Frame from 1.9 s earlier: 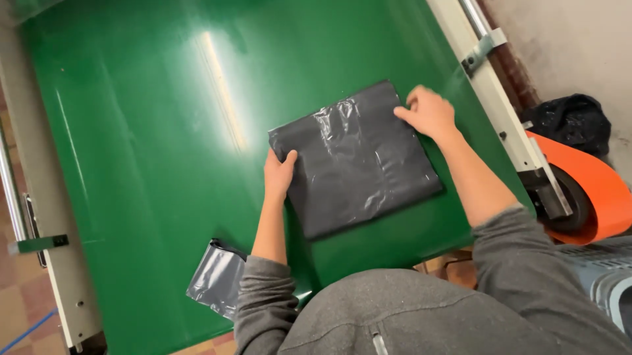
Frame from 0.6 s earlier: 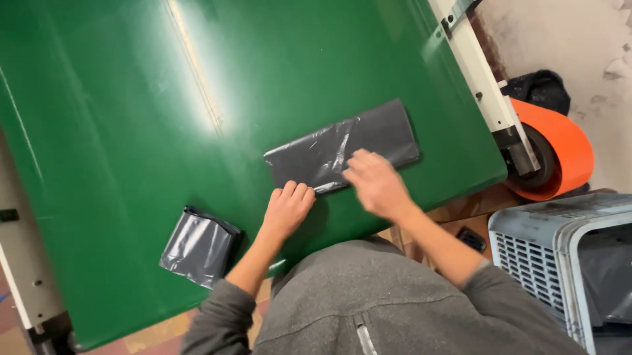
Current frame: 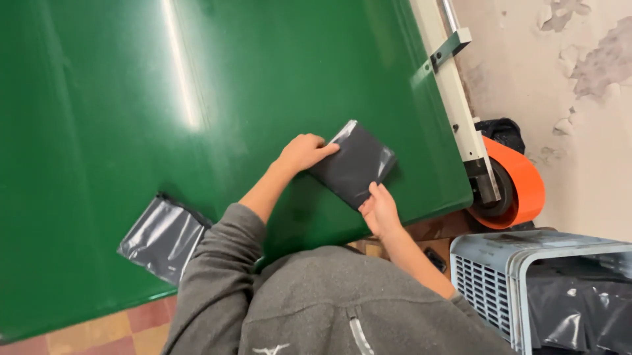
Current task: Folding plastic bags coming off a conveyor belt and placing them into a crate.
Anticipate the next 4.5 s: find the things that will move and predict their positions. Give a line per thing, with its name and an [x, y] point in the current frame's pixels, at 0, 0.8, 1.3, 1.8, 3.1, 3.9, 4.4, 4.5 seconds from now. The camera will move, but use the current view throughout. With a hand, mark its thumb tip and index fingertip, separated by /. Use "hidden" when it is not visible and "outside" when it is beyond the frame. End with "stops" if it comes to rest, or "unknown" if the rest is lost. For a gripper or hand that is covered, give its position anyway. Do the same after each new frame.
black plastic bag: [354, 164] [220, 203] [195, 202] [183, 226] [564, 271] [520, 276] hidden hidden
black plastic bag: [163, 239] [217, 235] [196, 220] [188, 236] [563, 275] [521, 283] hidden hidden
black plastic bag: hidden hidden hidden outside outside outside outside [90, 209]
left hand: [336, 143]/[323, 151] [192, 201]/[177, 194] [176, 196]/[156, 179] [173, 226]/[168, 211] [301, 221]/[298, 204] [257, 284]/[248, 266] [135, 278]/[116, 252] [107, 279]/[94, 257]
right hand: [371, 183]/[365, 180] [250, 220]/[250, 209] [202, 218]/[218, 204] [187, 232]/[198, 190] [574, 283]/[594, 287] [540, 258]/[567, 250] [205, 294]/[195, 270] [167, 300]/[145, 273]

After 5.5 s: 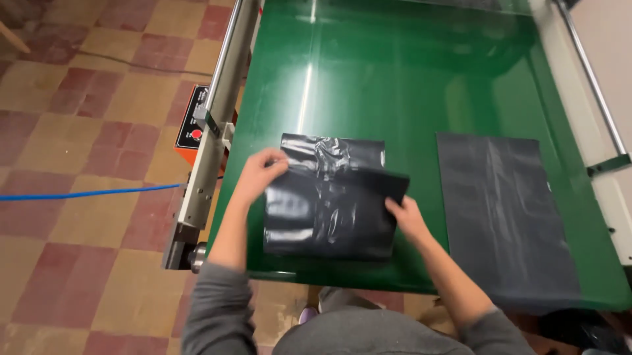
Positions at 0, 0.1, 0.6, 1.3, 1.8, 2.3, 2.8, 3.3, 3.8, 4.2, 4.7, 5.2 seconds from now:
black plastic bag: [331, 202] [330, 196] [325, 197] [325, 161] [331, 151] [356, 166] [370, 194] [388, 194] [404, 208] [382, 217] [367, 198] [367, 198]
black plastic bag: [504, 219] [504, 219] [504, 219] [504, 219] [504, 219] [504, 219] [504, 219] [504, 219] [504, 219] [504, 219] [533, 178] [518, 186]
left hand: [285, 165]/[284, 162] [288, 148]/[286, 145] [283, 141]/[272, 133] [275, 204]/[266, 198] [294, 175]/[277, 163] [371, 192]/[366, 174] [305, 156]/[335, 167] [338, 216]/[331, 193] [382, 195]/[374, 209] [361, 203]/[345, 206] [474, 262]/[498, 250] [486, 269]/[493, 267]
right hand: [386, 199]/[383, 200] [381, 182]/[377, 181] [365, 156]/[379, 133] [374, 210]/[383, 198] [384, 181]/[397, 164] [389, 142]/[388, 124] [413, 177]/[414, 171] [420, 227]/[415, 216] [380, 244]/[376, 236] [403, 238]/[390, 238] [509, 265]/[489, 254] [499, 298]/[482, 285]

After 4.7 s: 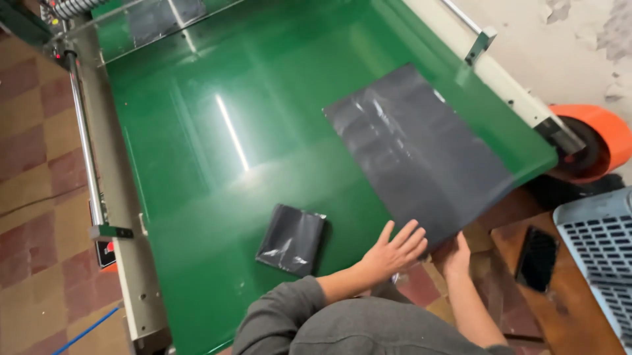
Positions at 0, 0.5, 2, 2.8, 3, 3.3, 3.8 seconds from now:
black plastic bag: [420, 158] [410, 171] [400, 119] [434, 115] [445, 135] [444, 142] [451, 150]
left hand: [405, 256]/[420, 237] [417, 261]/[422, 255] [389, 135]/[380, 130] [395, 176]/[392, 167] [422, 173]/[416, 177] [413, 133]/[403, 146] [418, 162]/[411, 154]
right hand: [460, 230]/[442, 223] [463, 266]/[446, 257] [403, 92]/[400, 80] [436, 162]/[423, 143] [424, 188]/[414, 172] [455, 161]/[446, 160] [449, 165]/[453, 151]

